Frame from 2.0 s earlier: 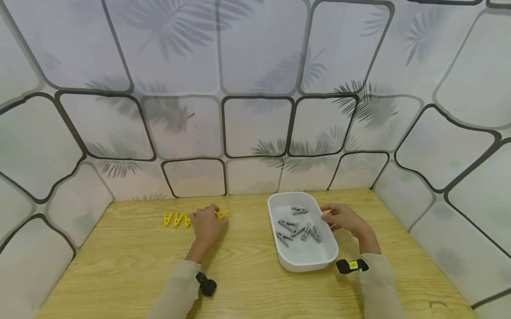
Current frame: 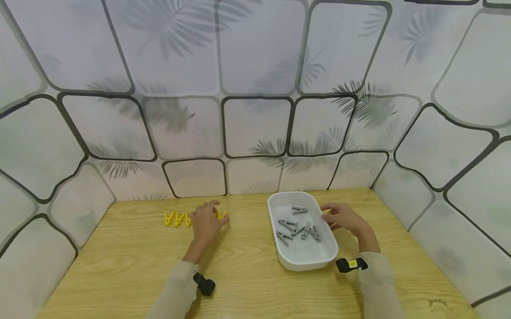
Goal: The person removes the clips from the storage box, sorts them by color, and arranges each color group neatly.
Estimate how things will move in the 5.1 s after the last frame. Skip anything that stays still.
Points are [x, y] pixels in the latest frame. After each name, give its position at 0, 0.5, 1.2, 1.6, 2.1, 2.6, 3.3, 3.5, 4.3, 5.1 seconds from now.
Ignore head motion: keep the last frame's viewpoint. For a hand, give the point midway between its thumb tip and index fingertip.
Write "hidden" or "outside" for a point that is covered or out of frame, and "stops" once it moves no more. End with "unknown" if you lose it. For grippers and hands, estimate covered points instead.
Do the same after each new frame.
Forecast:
left hand: [224, 208] [237, 201] [284, 205] [292, 225] [291, 232] [292, 233] [288, 225] [287, 225] [286, 226] [292, 219]

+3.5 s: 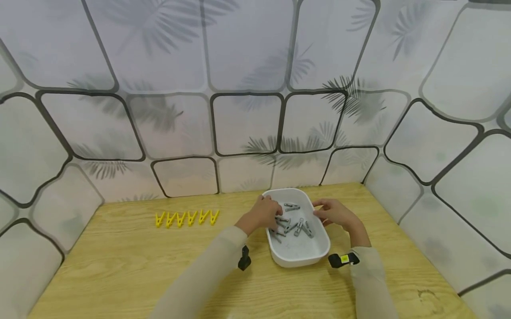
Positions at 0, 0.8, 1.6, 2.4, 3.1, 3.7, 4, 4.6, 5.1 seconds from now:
grey clothes clip: [282, 222] [282, 224] [283, 216] [279, 207] [230, 197] [181, 206] [170, 214] [157, 232] [154, 237]
left hand: [280, 222] [279, 223] [284, 216] [280, 206] [232, 196] [182, 206] [170, 213] [158, 230] [153, 236]

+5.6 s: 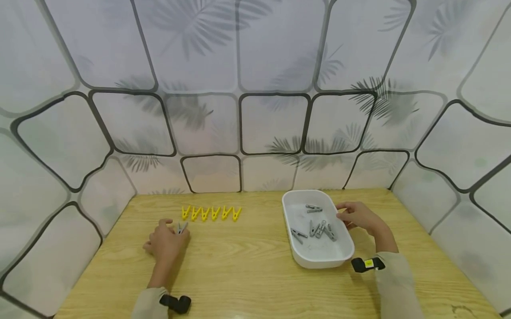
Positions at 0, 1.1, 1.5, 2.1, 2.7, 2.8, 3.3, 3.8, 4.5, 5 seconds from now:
grey clothes clip: [299, 235] [299, 235] [299, 235] [299, 235] [300, 237] [300, 237] [305, 232] [303, 222] [256, 201] [201, 208]
left hand: [178, 226] [192, 203] [239, 192] [301, 221] [298, 235] [297, 235] [299, 231] [300, 222] [256, 202] [201, 210]

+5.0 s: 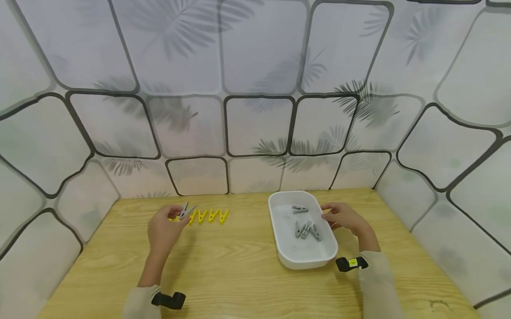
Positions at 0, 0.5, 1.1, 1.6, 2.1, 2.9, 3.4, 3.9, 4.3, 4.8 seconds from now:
grey clothes clip: [186, 212] [179, 223] [179, 229] [177, 233] stops
left hand: [186, 213] [179, 222] [176, 232] [175, 237] [174, 232] [220, 212] [278, 208] [298, 226] [298, 231] [294, 228]

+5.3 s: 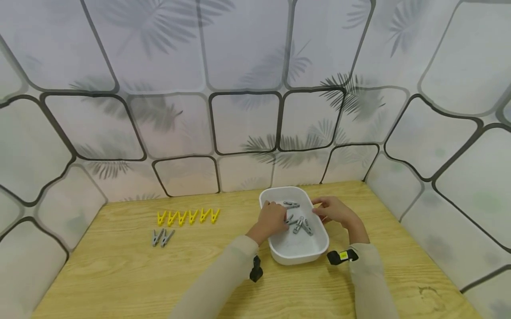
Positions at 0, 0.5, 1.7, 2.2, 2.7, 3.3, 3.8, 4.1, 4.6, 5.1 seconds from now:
grey clothes clip: [291, 221] [292, 220] [274, 205] [235, 201] [195, 204] [178, 223] [180, 230] [179, 232] stops
left hand: [285, 225] [285, 223] [271, 209] [233, 205] [195, 211] [178, 227] [178, 234] [177, 238] stops

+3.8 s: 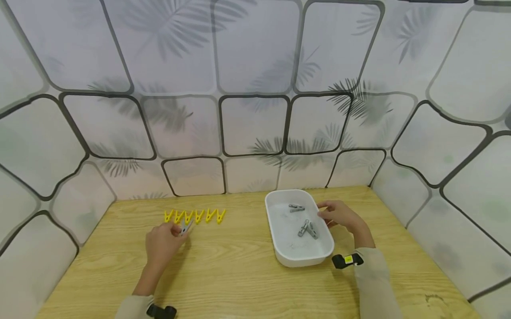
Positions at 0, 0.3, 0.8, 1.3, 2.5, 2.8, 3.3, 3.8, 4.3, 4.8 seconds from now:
left hand: [185, 233] [183, 237] [183, 240] [185, 237] [300, 219] [305, 226] [302, 229] [298, 227] [299, 225] [297, 218]

